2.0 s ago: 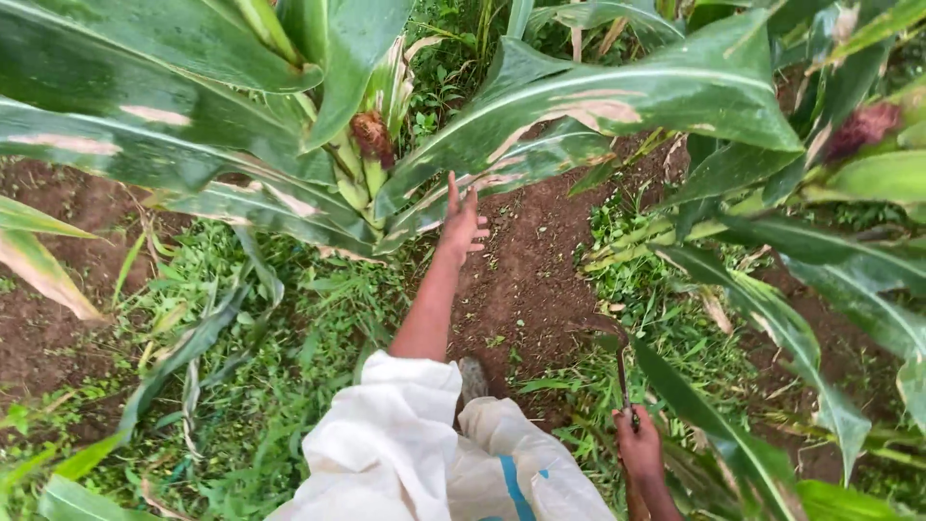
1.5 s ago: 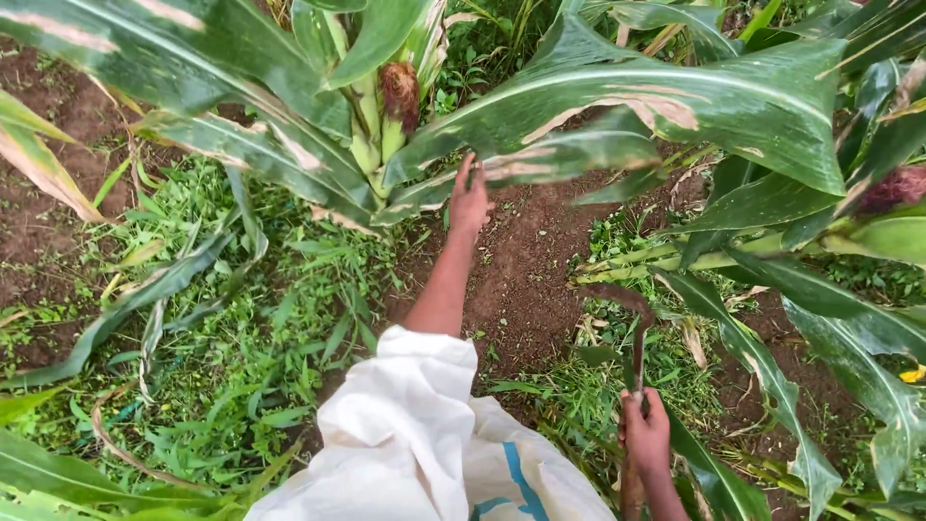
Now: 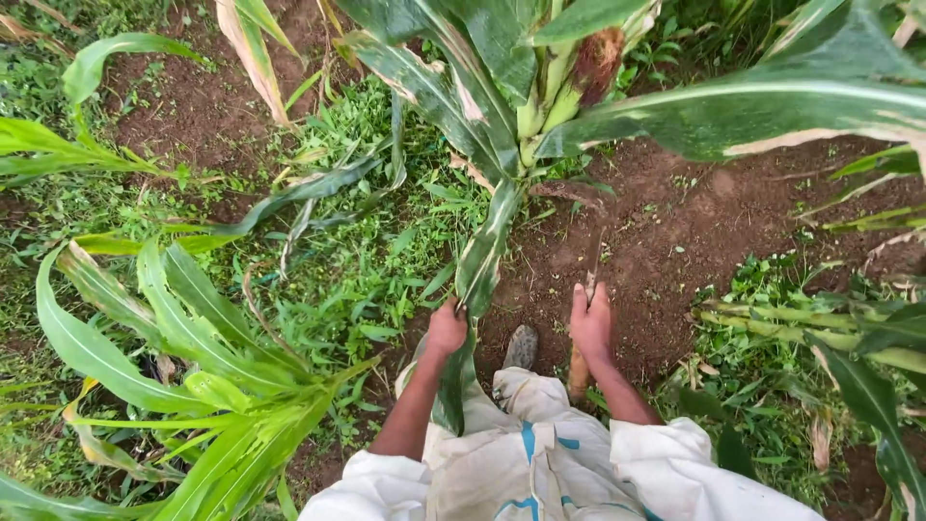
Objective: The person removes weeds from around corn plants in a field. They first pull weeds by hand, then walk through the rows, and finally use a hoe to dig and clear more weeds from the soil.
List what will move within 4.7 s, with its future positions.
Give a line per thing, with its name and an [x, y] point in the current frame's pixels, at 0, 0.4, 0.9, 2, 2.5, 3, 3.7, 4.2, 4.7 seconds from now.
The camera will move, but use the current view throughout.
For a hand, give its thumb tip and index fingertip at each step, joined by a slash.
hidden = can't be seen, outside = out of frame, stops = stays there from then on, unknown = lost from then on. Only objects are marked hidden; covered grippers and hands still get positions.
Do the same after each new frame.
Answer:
sickle with wooden handle: [593, 268] [574, 314] [676, 348] [603, 417] [594, 464] [703, 513] [898, 464] [701, 289] [619, 261]
green corn leaf with tan streaks: [470, 289] [446, 353] [343, 299] [220, 137] stops
long broad dark green corn leaf: [767, 113] [767, 113] [767, 113] [767, 113] [767, 113] [767, 113] [599, 318] [500, 296] [471, 323]
left hand: [469, 310]/[469, 310] [463, 335]/[466, 340] [373, 277]/[389, 242] [388, 139]/[407, 129] [704, 124]/[691, 70] [743, 95]/[724, 72] [607, 273]/[618, 207] [510, 261]/[497, 242] [495, 269]/[481, 258]
right hand: [578, 288]/[579, 298] [573, 328]/[574, 333] [653, 365]/[646, 377] [581, 422]/[567, 433] [567, 470]/[563, 466] [661, 509]/[648, 508] [809, 463]/[806, 472] [683, 319]/[679, 320] [600, 289]/[601, 296]

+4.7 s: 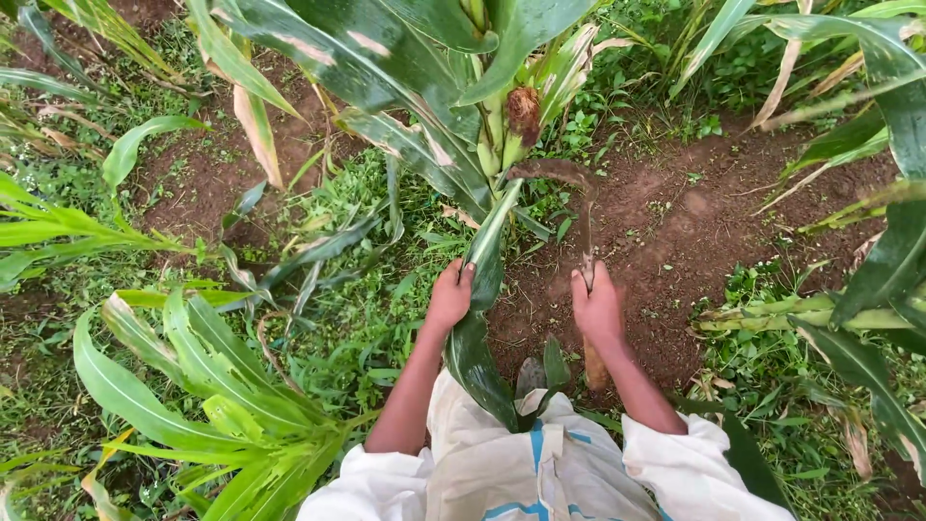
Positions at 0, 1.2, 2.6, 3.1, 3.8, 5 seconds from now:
sickle with wooden handle: [587, 249] [536, 284] [601, 310] [550, 349] [540, 441] [492, 292]
long broad dark green corn leaf: [469, 333] [423, 367] [209, 196] [276, 238] stops
narrow green corn leaf with dry tip: [412, 152] [412, 152] [412, 152] [412, 152] [412, 152] [428, 299]
left hand: [478, 265]/[467, 262] [441, 326]/[436, 340] [300, 229]/[306, 214] [336, 209]/[331, 183] [422, 195]/[426, 160] [422, 310]/[422, 295]
right hand: [575, 276]/[578, 283] [533, 311]/[541, 317] [586, 328]/[590, 340] [535, 360]/[538, 378] [524, 454]/[528, 465] [487, 308]/[490, 304]

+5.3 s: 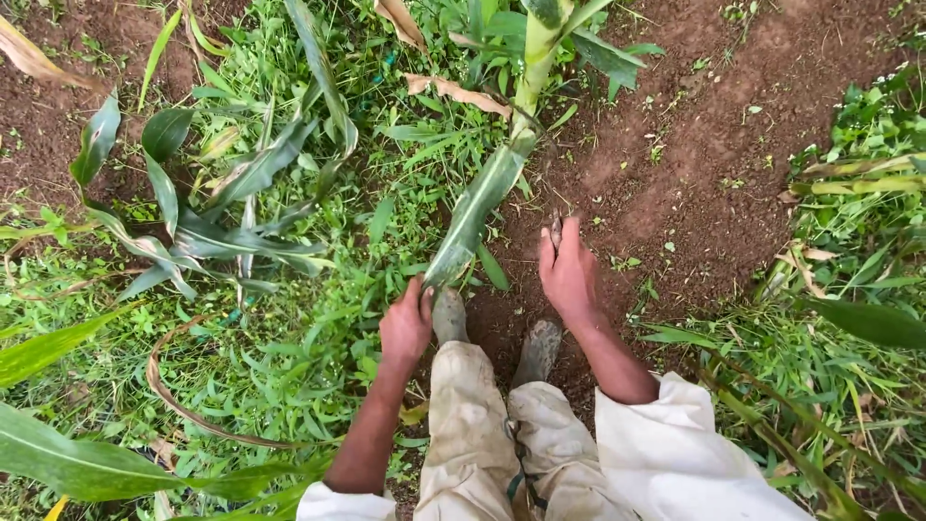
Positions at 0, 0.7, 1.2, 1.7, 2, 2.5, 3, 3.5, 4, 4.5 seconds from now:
sickle with wooden handle: [554, 217] [641, 379] [590, 344] [605, 318] [583, 280] [516, 122] [471, 280] [565, 301] [609, 347] [548, 200]
narrow green corn leaf with dry tip: [441, 271] [377, 231] [125, 215] stops
small leafy weed sprig: hidden hidden [430, 160] [430, 160] [467, 182] [452, 247] [419, 262] [371, 203] hidden hidden
withered tan corn leaf: [398, 22] [398, 22] [398, 22] [398, 22] [398, 22] [398, 22] [398, 22] [398, 22] [465, 36] [472, 169]
left hand: [434, 296]/[428, 283] [315, 260]/[323, 228] [401, 219]/[384, 188] [493, 155]/[457, 125] [469, 201]/[462, 188] [457, 278]/[455, 277] [419, 322]/[421, 319] [387, 224]/[391, 217] outside [443, 174]/[445, 189]
right hand: [549, 242]/[554, 235] [632, 391]/[634, 387] [582, 363]/[584, 366] [595, 341]/[598, 342] [571, 301]/[576, 298] [508, 158]/[519, 141] [473, 288]/[470, 293] [561, 327]/[563, 323] [600, 368]/[595, 374] [531, 228]/[532, 225]

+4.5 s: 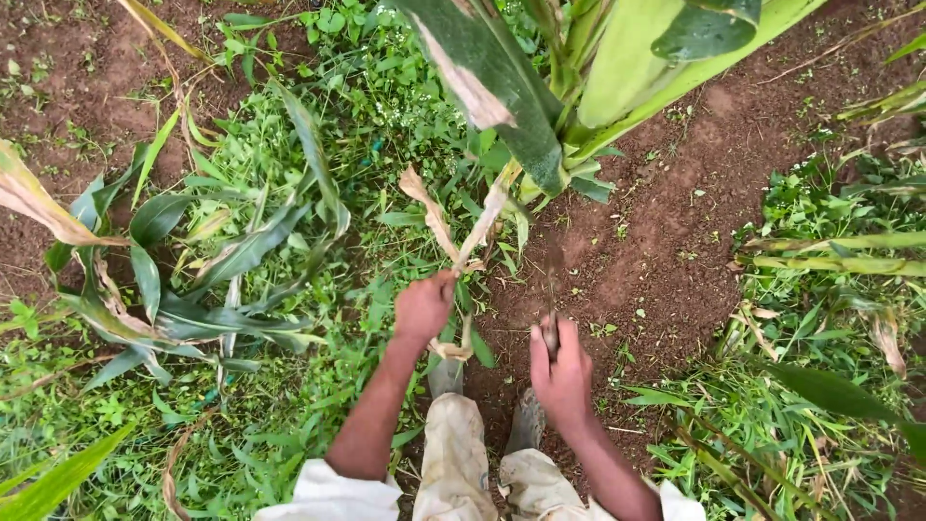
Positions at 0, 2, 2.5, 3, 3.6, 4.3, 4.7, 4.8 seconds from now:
sickle with wooden handle: [551, 311] hidden [845, 513] [823, 389] [796, 245] outside [754, 174] [762, 181]
withered tan corn leaf: [466, 258] [311, 263] stops
pale half-dried corn leaf: hidden outside outside outside outside [684, 127] [716, 212] [711, 228]
left hand: [452, 281]/[453, 291] [424, 463]/[429, 446] [472, 353]/[478, 343] [602, 299]/[614, 293] outside [687, 172]/[697, 120] [715, 236]/[727, 199] [727, 251]/[729, 215]
right hand: [538, 336]/[539, 332] outside outside [815, 418]/[799, 423] [803, 263]/[793, 268] [856, 46]/[851, 51] [783, 178]/[773, 183] [790, 195]/[783, 199]

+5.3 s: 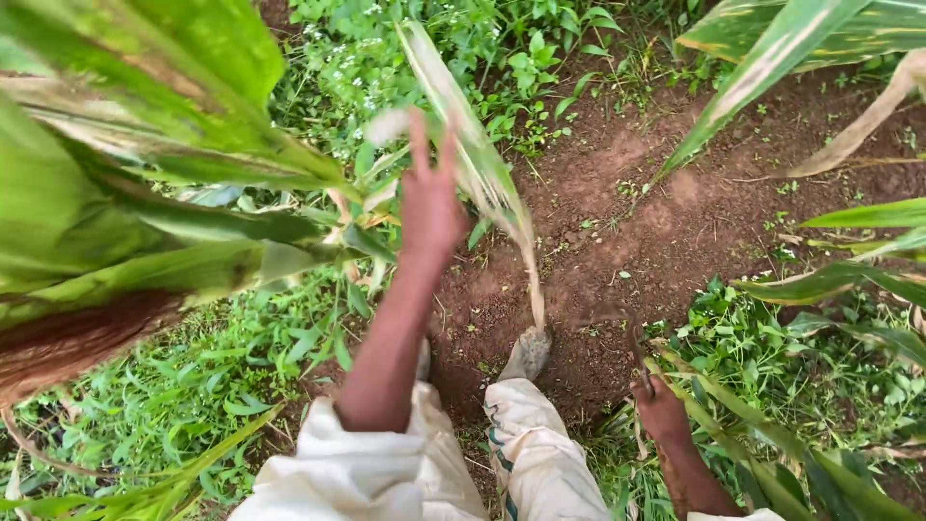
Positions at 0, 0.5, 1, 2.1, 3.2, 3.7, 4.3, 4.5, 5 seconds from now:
sickle with wooden handle: [639, 362] [631, 370] [613, 272] [752, 140] [702, 122] [718, 111] [698, 97] [726, 102] [699, 112]
pale half-dried corn leaf: [477, 159] [448, 104] [448, 104] [448, 104] hidden hidden hidden hidden hidden
bunch of grassy weeds: hidden hidden hidden hidden [679, 58] [660, 57] [648, 62] [652, 62] [648, 68]
left hand: [444, 213]/[453, 129] [491, 271]/[493, 258] [485, 256]/[487, 251] [580, 105]/[584, 100] [682, 64]/[697, 54] [666, 67]/[662, 48] [637, 69]/[635, 68] [643, 64]/[637, 66] [640, 70]/[630, 71]
right hand: [634, 380]/[638, 386] [624, 383]/[627, 393] [605, 292]/[614, 300] [737, 158]/[741, 158] [692, 138]/[688, 136] [704, 122]/[701, 122] [693, 114]/[690, 112] [704, 111]/[701, 111] [691, 130]/[690, 129]

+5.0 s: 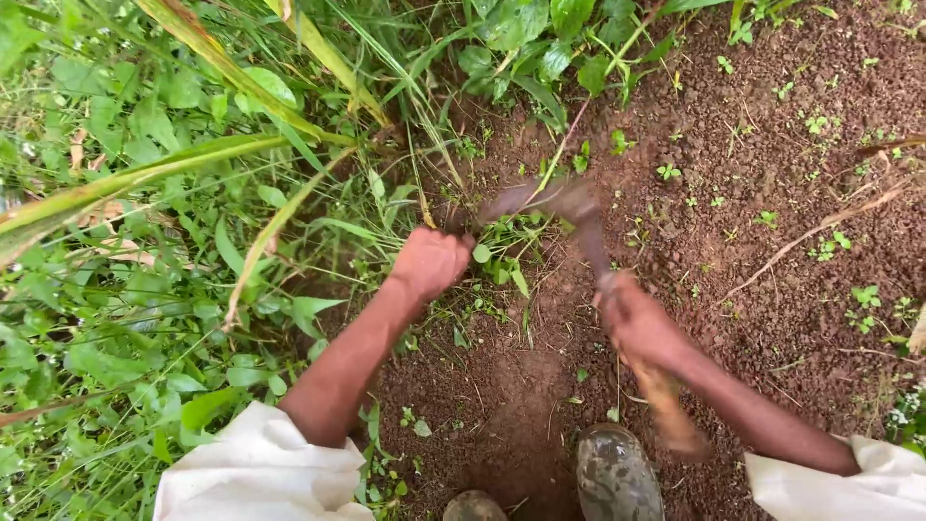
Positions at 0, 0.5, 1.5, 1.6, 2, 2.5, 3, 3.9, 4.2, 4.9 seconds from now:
sickle with wooden handle: [598, 260] [598, 297] [598, 313] [610, 320] [603, 250] [560, 282] [549, 295] [563, 291] [616, 260] [569, 325]
bunch of grassy weeds: [466, 243] [471, 257] [448, 260] [447, 262] [445, 264] [440, 271] [444, 276] [456, 288] [467, 289] [460, 307]
left hand: [457, 260]/[446, 266] [445, 261]/[439, 265] [418, 261]/[416, 263] [418, 264]/[415, 267] [429, 271]/[420, 279] [421, 280]/[412, 291] [412, 287]/[409, 296] [452, 330]/[441, 268] [424, 319]/[434, 301] [429, 327]/[423, 327]
right hand: [614, 306]/[609, 293] [624, 332]/[611, 325] [628, 360]/[615, 350] [633, 370]/[619, 359] [598, 291]/[589, 288] [585, 321]/[576, 314] [574, 329]/[565, 315] [584, 339]/[577, 330] [616, 310]/[608, 304] [599, 367]/[589, 356]

